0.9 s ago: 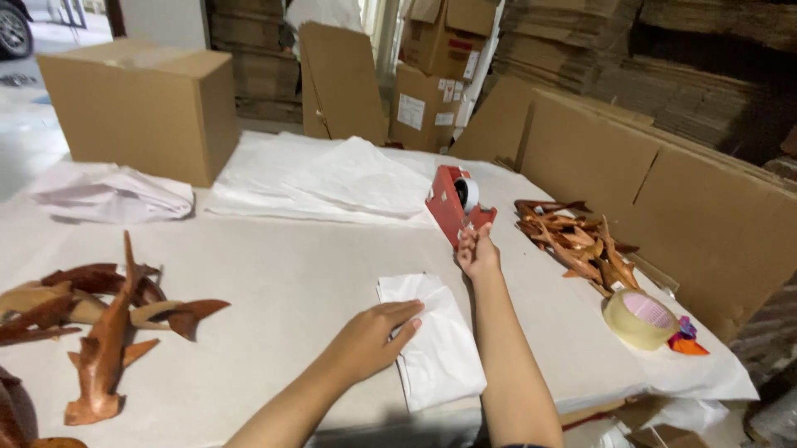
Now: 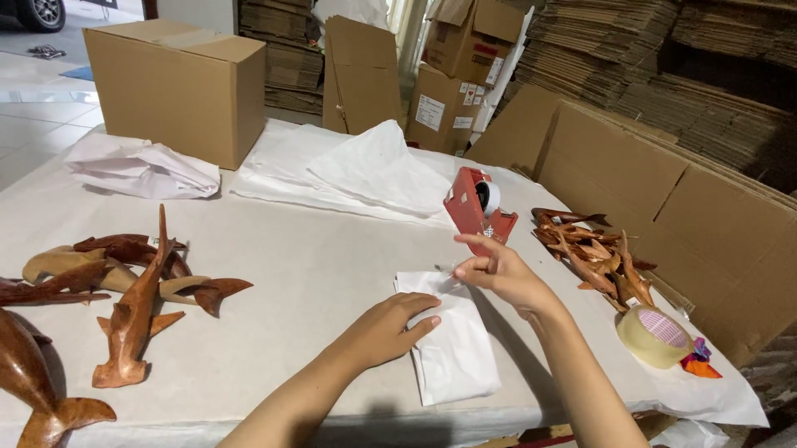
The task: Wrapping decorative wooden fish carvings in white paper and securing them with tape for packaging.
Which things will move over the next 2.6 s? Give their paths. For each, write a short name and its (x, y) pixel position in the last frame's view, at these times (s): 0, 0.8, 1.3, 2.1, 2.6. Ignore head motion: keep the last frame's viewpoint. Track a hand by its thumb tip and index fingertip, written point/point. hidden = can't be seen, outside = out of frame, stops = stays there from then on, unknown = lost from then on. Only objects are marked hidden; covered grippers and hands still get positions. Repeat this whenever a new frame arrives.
small strip of clear tape: (446, 276) (437, 290) hidden hidden hidden
left hand: (437, 319)/(439, 301) (438, 322)/(427, 283) (443, 320)/(439, 298) (443, 321)/(433, 293) (435, 315)/(427, 293)
right hand: (458, 272)/(454, 241) (440, 290)/(448, 279) (442, 297)/(452, 281) (438, 301)/(438, 299) (429, 306)/(429, 302)

